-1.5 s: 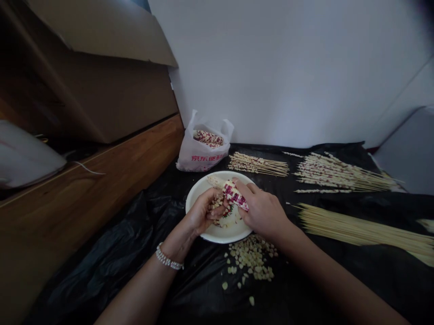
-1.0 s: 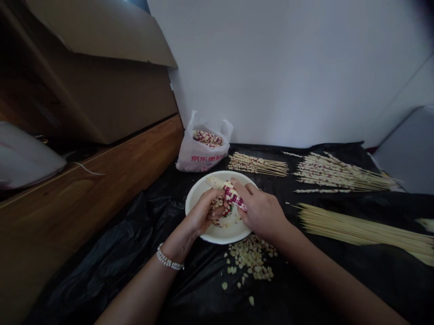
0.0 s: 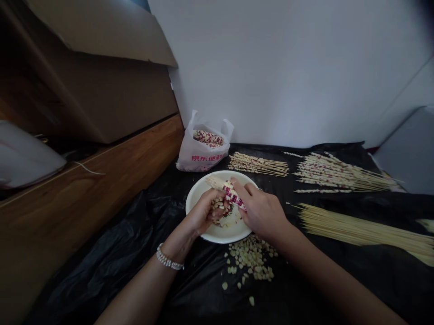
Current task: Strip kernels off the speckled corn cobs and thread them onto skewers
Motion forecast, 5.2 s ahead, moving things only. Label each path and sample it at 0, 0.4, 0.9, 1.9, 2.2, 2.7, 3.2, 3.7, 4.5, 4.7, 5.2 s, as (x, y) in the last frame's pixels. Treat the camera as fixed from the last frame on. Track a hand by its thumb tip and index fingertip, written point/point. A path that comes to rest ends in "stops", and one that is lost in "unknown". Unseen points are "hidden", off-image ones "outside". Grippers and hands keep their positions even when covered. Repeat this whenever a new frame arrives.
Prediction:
left hand: (226, 196)/(225, 201) (224, 196)/(223, 206) (229, 184)/(226, 202) (225, 200)/(223, 204) (223, 195)/(224, 204) (225, 198)/(224, 203) (226, 198)/(224, 201) (227, 198)/(226, 204) (227, 188)/(228, 207) stops

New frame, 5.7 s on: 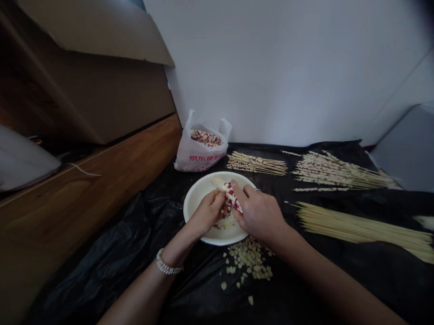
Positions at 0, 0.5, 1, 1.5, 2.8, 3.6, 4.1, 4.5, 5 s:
left hand: (228, 190)/(226, 204) (225, 196)/(225, 199) (228, 190)/(228, 196) (223, 195)/(224, 198) (222, 199)/(222, 204) (225, 197)/(223, 202) (224, 184)/(224, 203) (224, 187)/(224, 198) (225, 183)/(225, 197)

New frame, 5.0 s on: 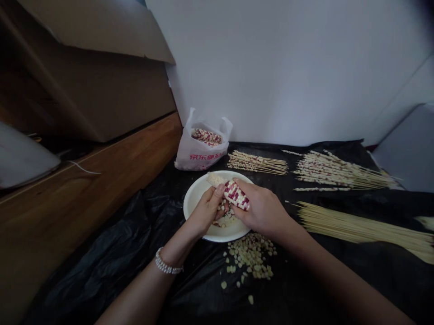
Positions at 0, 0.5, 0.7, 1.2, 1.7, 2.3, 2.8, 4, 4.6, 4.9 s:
left hand: (226, 182)/(226, 196) (226, 181)/(226, 198) (226, 184)/(226, 200) (229, 187)/(227, 198) (226, 193)/(225, 197) (228, 192)/(226, 195) (225, 183)/(226, 198) (225, 199)/(223, 195) (221, 181)/(226, 203) (226, 184)/(224, 195)

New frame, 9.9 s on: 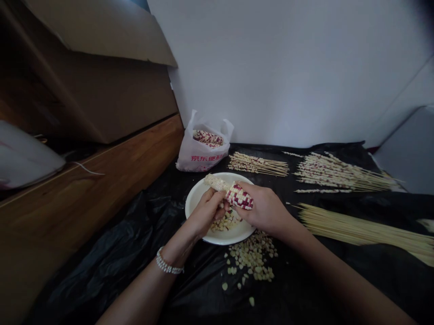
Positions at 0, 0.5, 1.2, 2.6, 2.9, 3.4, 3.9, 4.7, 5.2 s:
right hand: (237, 204)/(232, 186) (236, 207)/(232, 194) (236, 208)/(232, 186) (234, 206)/(234, 197) (233, 208)/(236, 203) (228, 214)/(233, 210) (234, 203)/(240, 211) (231, 206)/(238, 214) (226, 212)/(236, 213)

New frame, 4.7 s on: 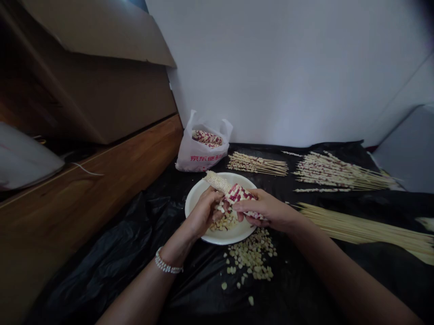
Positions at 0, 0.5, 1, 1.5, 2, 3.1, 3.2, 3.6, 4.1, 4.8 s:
left hand: (227, 191)/(226, 194) (227, 185)/(226, 194) (227, 185)/(225, 196) (226, 184)/(226, 193) (231, 187)/(226, 192) (225, 182)/(226, 196) (229, 185)/(227, 194) (228, 197)/(226, 191) (227, 184)/(226, 194) (225, 184)/(227, 195)
right hand: (230, 206)/(237, 214) (225, 211)/(235, 213) (225, 211)/(233, 210) (226, 211)/(233, 209) (227, 212)/(235, 210) (228, 210)/(236, 212) (228, 210)/(235, 211) (228, 210)/(234, 208) stops

